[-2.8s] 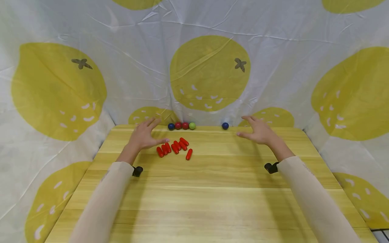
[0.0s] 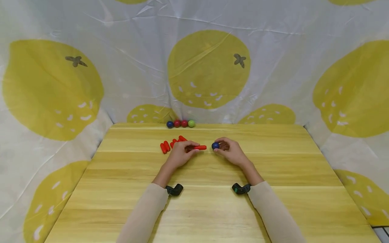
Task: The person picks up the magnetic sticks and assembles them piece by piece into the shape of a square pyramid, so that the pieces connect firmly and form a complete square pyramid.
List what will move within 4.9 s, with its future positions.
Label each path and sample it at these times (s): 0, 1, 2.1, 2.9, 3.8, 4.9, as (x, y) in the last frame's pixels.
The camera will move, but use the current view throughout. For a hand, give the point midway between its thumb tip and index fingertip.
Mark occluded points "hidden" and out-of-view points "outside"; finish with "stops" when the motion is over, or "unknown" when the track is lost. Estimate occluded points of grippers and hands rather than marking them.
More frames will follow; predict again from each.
blue magnetic ball: (170, 124) (170, 124) (170, 125) (178, 136) (202, 150) (209, 151)
red magnetic stick: (201, 147) (208, 151) (209, 151) (210, 150) (211, 151) (217, 154)
left hand: (196, 148) (203, 153) (169, 125) (176, 137) (199, 152) (190, 152)
right hand: (211, 146) (206, 153) (208, 153) stops

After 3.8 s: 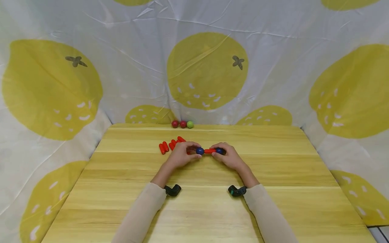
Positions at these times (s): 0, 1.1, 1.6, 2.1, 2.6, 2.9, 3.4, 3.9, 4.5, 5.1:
blue magnetic ball: (219, 151) hidden (228, 167) (216, 171) (216, 173) (216, 172) (217, 174) (219, 174) stops
blue magnetic ball: (200, 151) (207, 152) (217, 151) (217, 151) (213, 152) (213, 152) (215, 153) stops
red magnetic stick: (210, 151) (215, 154) (222, 161) (217, 162) (215, 163) (214, 162) (216, 165) stops
red magnetic stick: hidden (187, 152) (189, 155) (196, 153) (203, 152) (203, 153) (205, 154) stops
left hand: (197, 153) (188, 152) (187, 157) (192, 154) (199, 154) (199, 154) (200, 155) (186, 148) (174, 126) (170, 128)

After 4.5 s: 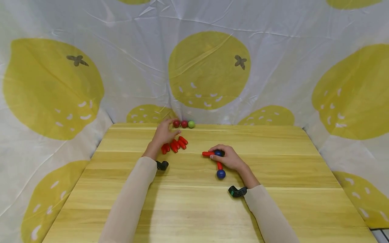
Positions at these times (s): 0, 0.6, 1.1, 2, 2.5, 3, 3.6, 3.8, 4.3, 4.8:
blue magnetic ball: (221, 174) (222, 174) (222, 174) (223, 174) (220, 178) (214, 178) stops
blue magnetic ball: (218, 153) (218, 153) (219, 153) (220, 153) (222, 155) (225, 161) (230, 168) stops
dark red magnetic ball: (176, 124) (171, 127) (178, 131) (199, 153) (202, 154) (211, 151) (218, 152) stops
red magnetic stick: (219, 165) (220, 165) (220, 165) (222, 166) (222, 169) (221, 170) (222, 173) stops
red magnetic stick: (208, 154) (209, 154) (209, 153) (209, 154) (212, 156) (218, 155) (225, 161) stops
red magnetic stick: (163, 150) (163, 150) (163, 150) (163, 150) (163, 150) (162, 148) (161, 146) (160, 147) (157, 144) (165, 146)
left hand: (175, 125) (171, 128) (177, 132) (197, 156) (197, 155) (172, 149) (156, 149) (154, 148) (151, 145) (159, 148)
right hand: (206, 155) (206, 154) (206, 154) (206, 154) (206, 155) (211, 152) (214, 152) stops

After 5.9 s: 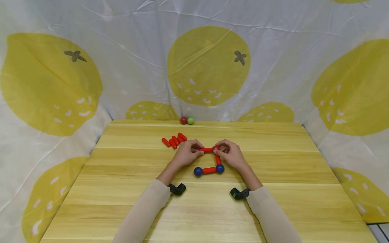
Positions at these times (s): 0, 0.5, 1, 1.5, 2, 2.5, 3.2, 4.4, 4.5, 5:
dark red magnetic ball: (184, 120) (184, 120) (184, 120) (185, 121) (182, 125) (193, 144) (198, 150) stops
red magnetic stick: (166, 142) (166, 142) (166, 142) (166, 142) (166, 142) (166, 142) (166, 142) (162, 147) (163, 148) (188, 157)
left hand: (200, 151) (199, 150) (186, 130) (185, 121) (182, 126) (191, 145) (196, 151) (158, 144) (158, 146) (184, 155)

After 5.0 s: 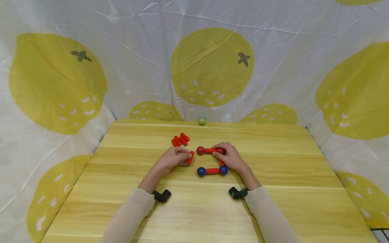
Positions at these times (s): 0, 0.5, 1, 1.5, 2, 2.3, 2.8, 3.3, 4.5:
blue magnetic ball: (224, 170) (222, 170) (220, 169) (219, 166) (219, 166) (219, 166) (219, 165) (219, 166) (222, 158)
dark red magnetic ball: (220, 151) (220, 151) (219, 150) (218, 149) (218, 149) (217, 149) (217, 149) (218, 149) (211, 144)
red magnetic stick: (222, 163) (221, 162) (219, 162) (218, 157) (219, 157) (219, 157) (219, 156) (219, 157) (216, 151)
red magnetic stick: (190, 157) (198, 159) (199, 159) (198, 157) (198, 157) (198, 157) (198, 157) (198, 156) (199, 161)
red magnetic stick: (175, 143) (175, 143) (175, 143) (175, 143) (175, 143) (175, 143) (169, 144) (189, 150) (205, 162)
left hand: (186, 155) (194, 157) (195, 157) (194, 155) (183, 147) (172, 140) (167, 144) (185, 150) (193, 159)

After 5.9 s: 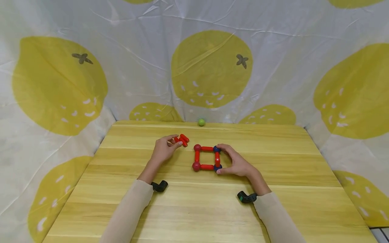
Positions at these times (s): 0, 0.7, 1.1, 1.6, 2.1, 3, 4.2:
blue magnetic ball: (217, 168) (217, 168) (218, 168) (217, 168) (218, 168) (222, 156) (215, 148)
blue magnetic ball: (216, 149) (217, 150) (217, 149) (217, 149) (217, 149) (203, 146) (196, 146)
dark red magnetic ball: (198, 148) (198, 148) (197, 148) (198, 147) (198, 148) (194, 161) (195, 165)
dark red magnetic ball: (196, 166) (197, 166) (197, 166) (196, 167) (196, 167) (212, 171) (215, 166)
red magnetic stick: (217, 156) (217, 156) (217, 155) (217, 156) (218, 155) (212, 151) (206, 147)
red magnetic stick: (207, 148) (208, 149) (207, 149) (208, 148) (207, 149) (199, 153) (195, 155)
red magnetic stick: (197, 157) (197, 157) (197, 157) hidden hidden (203, 166) (205, 165)
red magnetic stick: (207, 167) (207, 167) (207, 167) (207, 167) (207, 167) (217, 162) (215, 154)
red magnetic stick: (218, 161) (218, 162) (218, 161) (218, 161) (218, 162) (222, 151) (216, 143)
red magnetic stick: (177, 140) (171, 144) (181, 151) (198, 157) (198, 160) (213, 165) (216, 159)
left hand: (177, 140) (169, 145) (179, 148) (193, 154) (194, 158) (191, 162) (178, 138)

